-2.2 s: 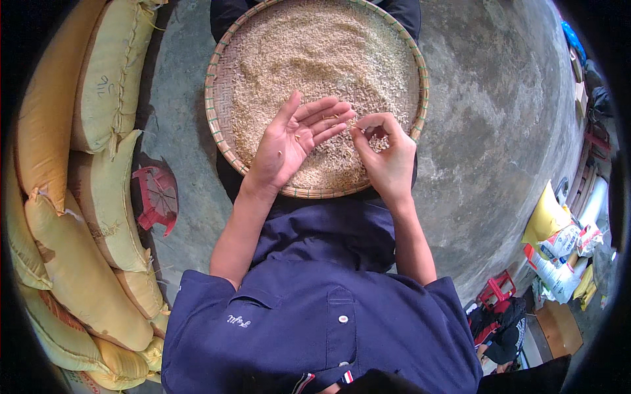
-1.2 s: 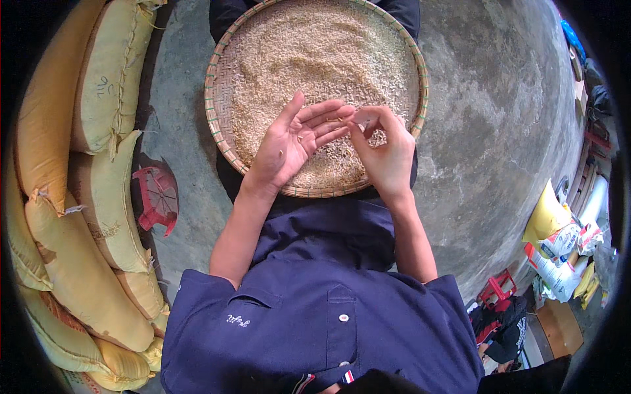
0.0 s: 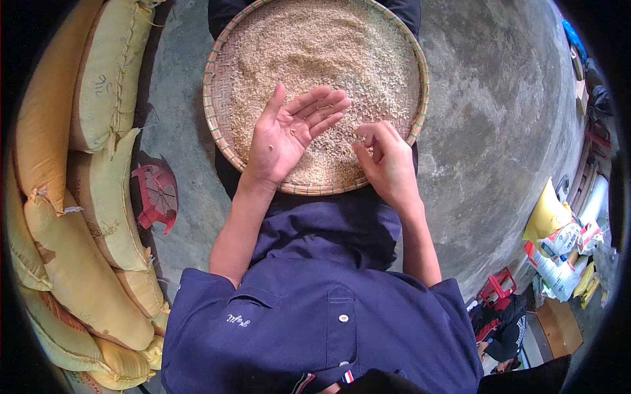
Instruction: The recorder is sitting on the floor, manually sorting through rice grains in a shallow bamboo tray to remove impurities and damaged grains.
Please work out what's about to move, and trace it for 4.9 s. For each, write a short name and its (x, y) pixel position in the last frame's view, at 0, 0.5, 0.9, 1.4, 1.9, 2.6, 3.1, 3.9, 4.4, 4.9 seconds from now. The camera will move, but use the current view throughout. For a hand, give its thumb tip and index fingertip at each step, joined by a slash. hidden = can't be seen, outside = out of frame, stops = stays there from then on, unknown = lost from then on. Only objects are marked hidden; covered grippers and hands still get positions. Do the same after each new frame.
small bunch of rice husks and grains: (312, 118) (317, 123) (321, 127) (318, 125) (317, 123) (322, 132) (316, 120) (315, 122) (316, 125) (319, 128)
right hand: (359, 148)/(360, 135) (349, 153)/(356, 151) (357, 128)/(363, 129) (356, 150)/(357, 141) (350, 152)/(353, 147) (369, 125)/(370, 126) (382, 129)/(383, 125) (353, 147)/(360, 145) (362, 137)/(368, 134) (362, 144)/(368, 139)

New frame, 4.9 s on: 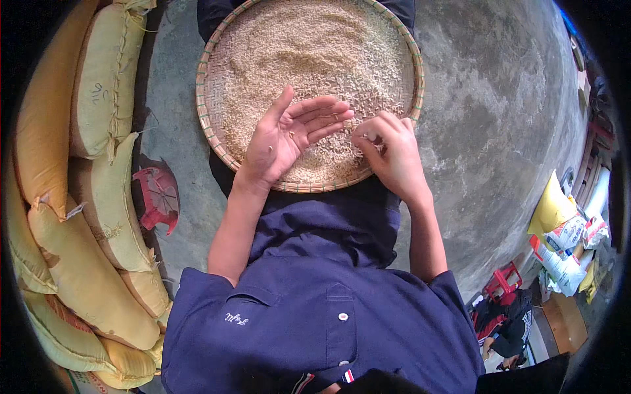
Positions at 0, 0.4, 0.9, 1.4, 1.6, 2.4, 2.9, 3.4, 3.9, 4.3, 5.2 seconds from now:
round bamboo tray of rice: (310, 89) (310, 89) (310, 89) (310, 89) (310, 89) (310, 89) (319, 88) (313, 82) (318, 68) (314, 68) (385, 52)
left hand: (283, 84)/(336, 99) (282, 83)/(333, 95) (280, 83)/(332, 95) (281, 81)/(333, 94) (281, 82)/(333, 93) (288, 85)/(338, 99) outside/(335, 13) unknown
right hand: (356, 139)/(362, 134) (342, 151)/(350, 145) (345, 146)/(350, 141) (366, 128)/(369, 121) (363, 127)/(367, 118) (354, 120)/(359, 107) (402, 112)/(423, 103) (428, 100)/(426, 90) (434, 76)/(433, 66) (428, 83)/(434, 62) unknown

